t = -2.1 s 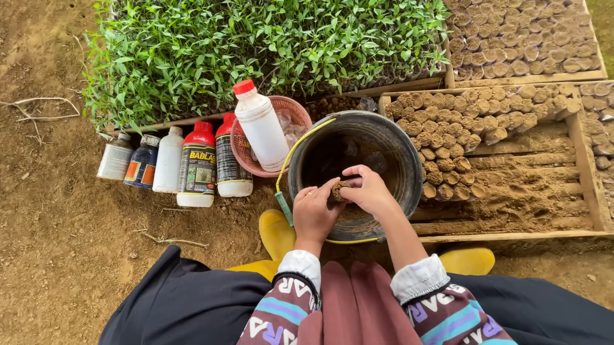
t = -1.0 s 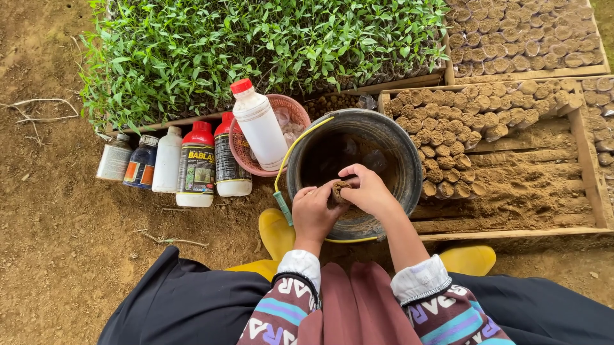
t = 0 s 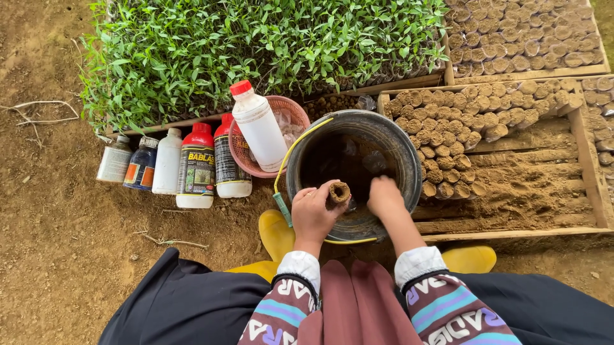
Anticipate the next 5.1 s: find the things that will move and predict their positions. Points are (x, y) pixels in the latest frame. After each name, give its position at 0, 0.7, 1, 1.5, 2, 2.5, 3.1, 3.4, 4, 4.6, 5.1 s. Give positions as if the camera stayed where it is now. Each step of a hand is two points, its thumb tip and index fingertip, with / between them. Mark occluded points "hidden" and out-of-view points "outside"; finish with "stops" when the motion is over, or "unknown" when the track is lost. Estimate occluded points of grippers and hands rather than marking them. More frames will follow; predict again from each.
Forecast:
small soil-filled plastic seedling bag: (339, 193) (339, 193) (340, 193) (338, 191) (339, 193) (365, 179) (462, 177) (467, 204) (449, 203) (451, 204) (445, 203)
left hand: (350, 203)/(336, 183) (349, 201)/(336, 183) (347, 203)/(335, 183) (345, 199)/(335, 182) (344, 200)/(337, 181) (349, 200)/(337, 181) (342, 192)/(344, 184) (336, 192)/(349, 193) (324, 192)/(334, 189) stops
right hand: (375, 193)/(375, 188) (355, 177)/(348, 168) (349, 191)/(335, 184) (342, 188)/(347, 173) (337, 190)/(343, 173) (361, 180)/(372, 163) (459, 171)/(468, 163) (469, 197)/(479, 202) (448, 197)/(467, 203) (461, 192)/(463, 204) (463, 191)/(459, 205)

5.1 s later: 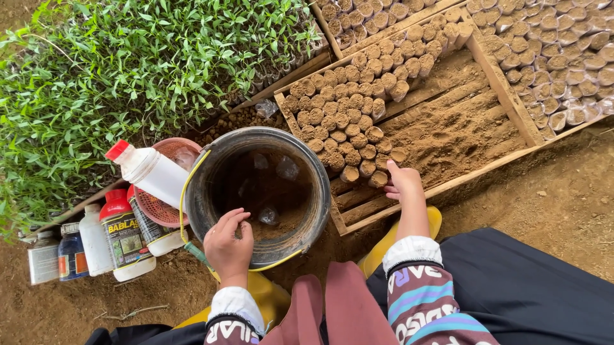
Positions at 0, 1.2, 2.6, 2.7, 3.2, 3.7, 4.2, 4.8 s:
small clear plastic seedling bag: (287, 169) (287, 169) (259, 205) stops
left hand: (240, 222)/(249, 215) (237, 228)/(243, 224) (241, 217)/(236, 209) (243, 218)/(239, 213) (243, 219)/(245, 214) (245, 218)/(244, 215) (248, 218)/(246, 220) (245, 221)/(245, 222)
right hand: (390, 160)/(397, 173) (270, 207)/(280, 186) (255, 205)/(259, 201) (244, 217)/(257, 207) (256, 215)/(261, 215) (275, 193)/(274, 184) (288, 225)/(287, 220) (264, 205)/(260, 200)

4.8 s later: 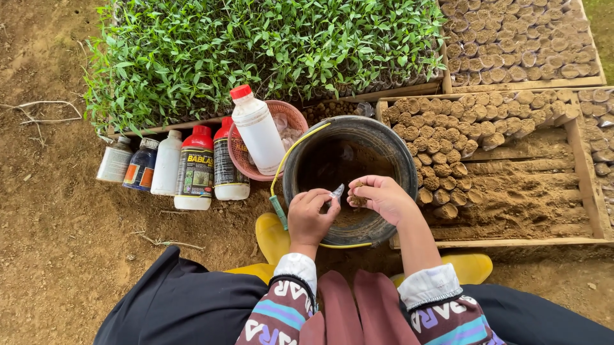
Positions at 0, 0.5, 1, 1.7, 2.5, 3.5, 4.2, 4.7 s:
right hand: (354, 192)/(349, 186) (347, 199)/(344, 188) (349, 197)/(347, 188) (343, 197)/(339, 187) (341, 201)/(334, 195) (342, 200)/(344, 200) (339, 224)/(337, 219) (345, 198)/(340, 190)

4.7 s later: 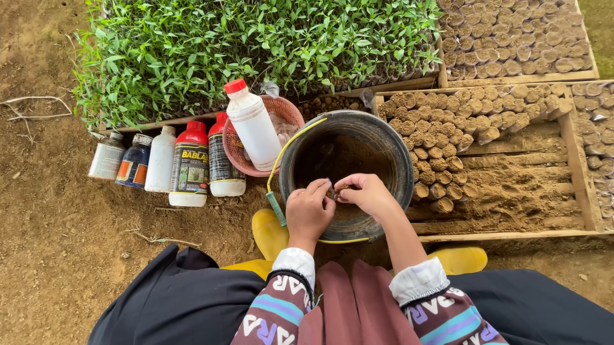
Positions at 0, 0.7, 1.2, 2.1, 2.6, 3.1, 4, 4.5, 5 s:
right hand: (342, 193)/(337, 185) (351, 187)/(342, 175) (331, 219)/(332, 210) (339, 193)/(331, 181) (343, 193)/(343, 178) (337, 192)/(338, 190) (340, 203)/(336, 199) (337, 195)/(328, 184) (330, 193)/(334, 183)

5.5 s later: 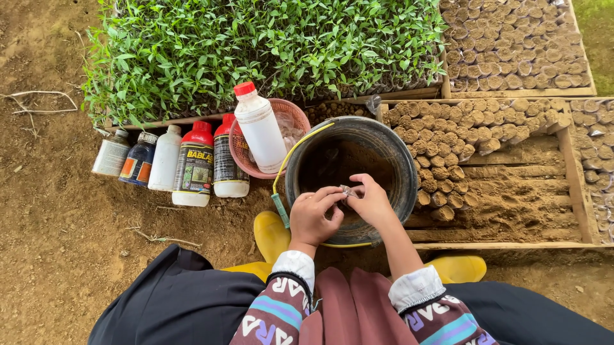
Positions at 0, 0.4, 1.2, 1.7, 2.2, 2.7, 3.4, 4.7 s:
left hand: (334, 208)/(344, 195) (337, 212)/(345, 184) (347, 213)/(342, 198) stops
right hand: (348, 199)/(351, 180) (351, 205)/(357, 172) (364, 178)/(363, 169) (348, 214)/(354, 207) (352, 213)/(349, 209) (357, 199)/(349, 194) (359, 199)/(348, 191) (342, 224)/(344, 205)

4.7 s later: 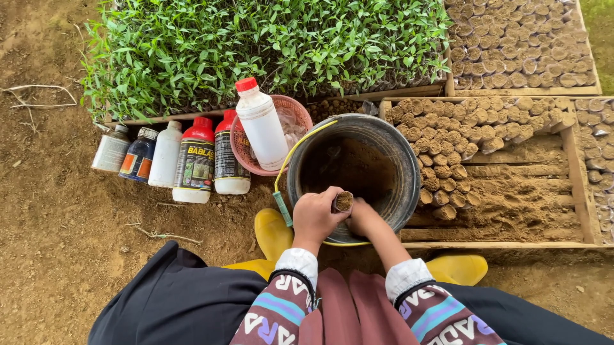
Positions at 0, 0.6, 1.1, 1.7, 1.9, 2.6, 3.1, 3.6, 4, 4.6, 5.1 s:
right hand: (343, 223)/(346, 203) (341, 217)/(340, 210) (361, 195)/(355, 188) (356, 203)/(343, 192) (366, 188)/(356, 181) (344, 215)/(351, 206) (359, 198)/(356, 190) (353, 201)/(343, 193) (349, 196)/(353, 178) (339, 200)/(345, 184) (342, 202)/(345, 188)

